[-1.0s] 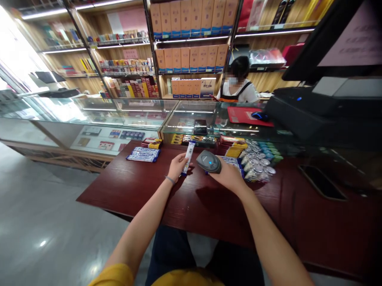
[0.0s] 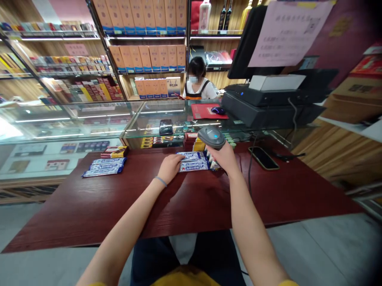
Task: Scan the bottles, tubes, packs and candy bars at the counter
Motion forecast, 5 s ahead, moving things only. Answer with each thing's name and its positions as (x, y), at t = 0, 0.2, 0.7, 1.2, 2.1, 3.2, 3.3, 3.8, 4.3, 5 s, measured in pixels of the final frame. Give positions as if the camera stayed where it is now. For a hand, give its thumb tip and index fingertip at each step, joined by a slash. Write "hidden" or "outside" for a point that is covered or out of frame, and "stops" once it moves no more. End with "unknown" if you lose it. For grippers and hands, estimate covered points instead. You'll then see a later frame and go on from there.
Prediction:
gray handheld barcode scanner: (208, 140) (218, 136) (216, 138) (183, 144) (148, 165) (166, 162) (166, 162) (172, 158) (206, 146) (227, 150)
blue and white candy bar: (104, 170) (104, 170) (104, 170) (104, 170) (106, 170) (140, 155) (141, 156) (142, 155) (180, 156) (191, 155)
left hand: (181, 162)/(186, 158) (188, 158)/(194, 156) (191, 157)/(195, 153) (144, 160)/(148, 156) (99, 178)/(108, 171) (139, 158)/(141, 156) (139, 158)/(141, 156) (139, 157)/(141, 155) (173, 161)/(175, 156) (190, 162)/(194, 159)

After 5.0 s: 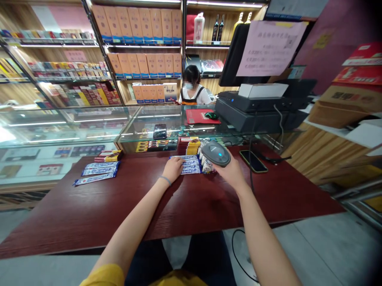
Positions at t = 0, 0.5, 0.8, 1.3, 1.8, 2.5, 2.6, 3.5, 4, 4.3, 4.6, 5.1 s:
gray handheld barcode scanner: (215, 153) (196, 152) (175, 152) (155, 160) (158, 163) (146, 176) (147, 176) (180, 156) (211, 156) (216, 157) (214, 156) (187, 157)
blue and white candy bar: (94, 179) (94, 179) (94, 179) (94, 178) (98, 177) (107, 174) (107, 174) (155, 163) (183, 161) (184, 160) (184, 160) (174, 160)
left hand: (183, 165)/(187, 163) (160, 162)/(165, 158) (133, 166)/(137, 162) (96, 180)/(101, 175) (98, 180)/(102, 178) (110, 172)/(114, 172) (110, 172)/(115, 172) (154, 168)/(155, 163) (182, 170)/(183, 166) (185, 169)/(187, 165) (186, 169)/(187, 165) (148, 165)/(150, 160)
right hand: (211, 163)/(215, 150) (193, 161)/(197, 148) (173, 162)/(176, 151) (155, 170)/(158, 161) (155, 172)/(161, 165) (148, 184)/(149, 173) (148, 184)/(151, 175) (179, 167)/(182, 154) (207, 166)/(211, 154) (212, 166)/(216, 155) (210, 166)/(213, 155) (184, 166)/(188, 156)

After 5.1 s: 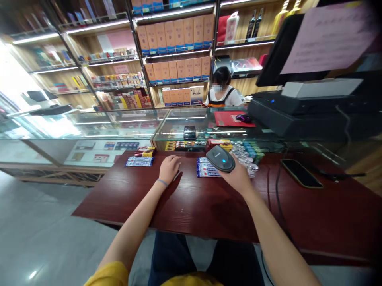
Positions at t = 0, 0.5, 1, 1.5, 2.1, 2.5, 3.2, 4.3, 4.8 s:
gray handheld barcode scanner: (220, 159) (189, 158) (190, 164) (186, 168) (183, 172) (193, 163) (245, 163) (232, 161) (196, 160)
blue and white candy bar: (138, 164) (138, 164) (140, 166) (147, 164) (151, 166) (155, 159) (213, 162) (210, 160) hidden
left hand: (179, 163)/(181, 158) (142, 166)/(145, 161) (141, 167)/(143, 165) (146, 160)/(149, 163) (149, 161)/(153, 163) (155, 158)/(156, 157) (206, 169)/(209, 164) (196, 160)/(200, 155) (146, 162)/(149, 154)
right hand: (217, 168)/(222, 158) (189, 166)/(193, 159) (189, 172)/(193, 165) (186, 175)/(187, 165) (183, 179)/(184, 169) (193, 173)/(195, 163) (240, 173)/(245, 162) (229, 170)/(235, 160) (196, 168)/(199, 158)

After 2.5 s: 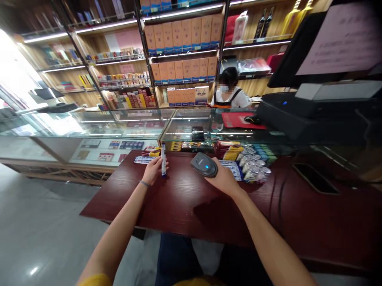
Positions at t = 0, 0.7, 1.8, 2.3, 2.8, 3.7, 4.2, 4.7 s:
gray handheld barcode scanner: (204, 164) (260, 167) (246, 164) (207, 162) (199, 168) (195, 173) (196, 171) (226, 162)
blue and white candy bar: (164, 160) (224, 164) (220, 162) hidden hidden hidden hidden hidden
blue and white candy bar: (145, 159) (145, 159) (145, 159) (145, 159) (148, 160) (164, 165) (164, 164) (190, 157)
left hand: (163, 159)/(164, 158) (216, 171)/(219, 166) (206, 162)/(209, 157) (154, 162)/(157, 155) (145, 165)/(149, 158) (167, 165)/(168, 164) (165, 163)/(166, 164) (188, 163)/(187, 157)
right hand: (205, 175)/(207, 165) (254, 177)/(260, 165) (243, 173)/(249, 163) (207, 170)/(210, 160) (199, 174)/(200, 165) (197, 181)/(197, 170) (198, 180)/(199, 171) (225, 173)/(229, 160)

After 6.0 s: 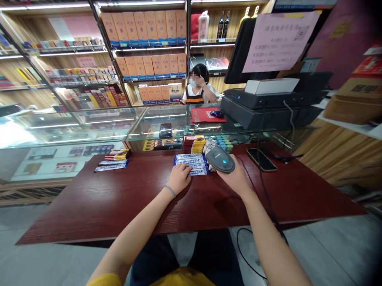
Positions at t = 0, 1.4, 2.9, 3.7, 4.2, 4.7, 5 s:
gray handheld barcode scanner: (220, 160) (161, 165) (158, 169) (216, 157) (227, 159) (215, 157) (195, 156)
blue and white candy bar: (110, 168) (113, 168) (124, 167) (186, 155) (191, 156) (187, 156) (187, 156)
left hand: (189, 175)/(193, 168) (111, 172)/(114, 164) (120, 166)/(126, 164) (179, 157)/(182, 154) (188, 155)/(190, 153) (173, 153)/(176, 151) (138, 158)/(141, 154)
right hand: (216, 169)/(221, 161) (160, 173)/(163, 163) (159, 177)/(162, 168) (211, 166)/(216, 156) (223, 168)/(228, 161) (210, 166)/(216, 156) (190, 164)/(195, 153)

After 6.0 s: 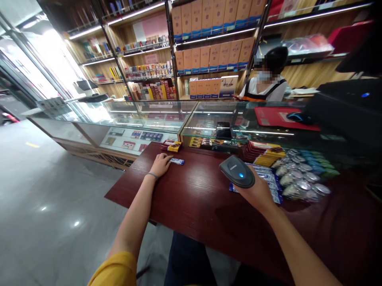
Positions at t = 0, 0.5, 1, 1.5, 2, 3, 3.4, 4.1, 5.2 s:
gray handheld barcode scanner: (237, 172) (235, 172) (228, 177) (246, 167) (317, 186) (341, 196) (318, 183) (231, 160) (243, 164)
blue and white candy bar: (174, 160) (182, 155) (195, 160) (202, 157) (258, 180) (259, 179) (257, 178) hidden hidden
red and yellow snack pack: (171, 148) (171, 148) (171, 148) (171, 148) (171, 148) (171, 148) (171, 148) (173, 145) (190, 149)
left hand: (170, 161)/(174, 157) (182, 152)/(185, 155) (194, 159)/(199, 158) (204, 159)/(205, 154) (243, 180)/(249, 177) (259, 186)/(263, 182) (237, 172)/(239, 166) (175, 155)/(179, 148) (186, 149)/(187, 148)
right hand: (234, 181)/(237, 169) (234, 181)/(238, 170) (228, 186)/(230, 175) (245, 181)/(249, 169) (308, 198)/(319, 183) (329, 207)/(346, 201) (309, 196)/(320, 185) (228, 170)/(235, 164) (237, 172)/(245, 166)

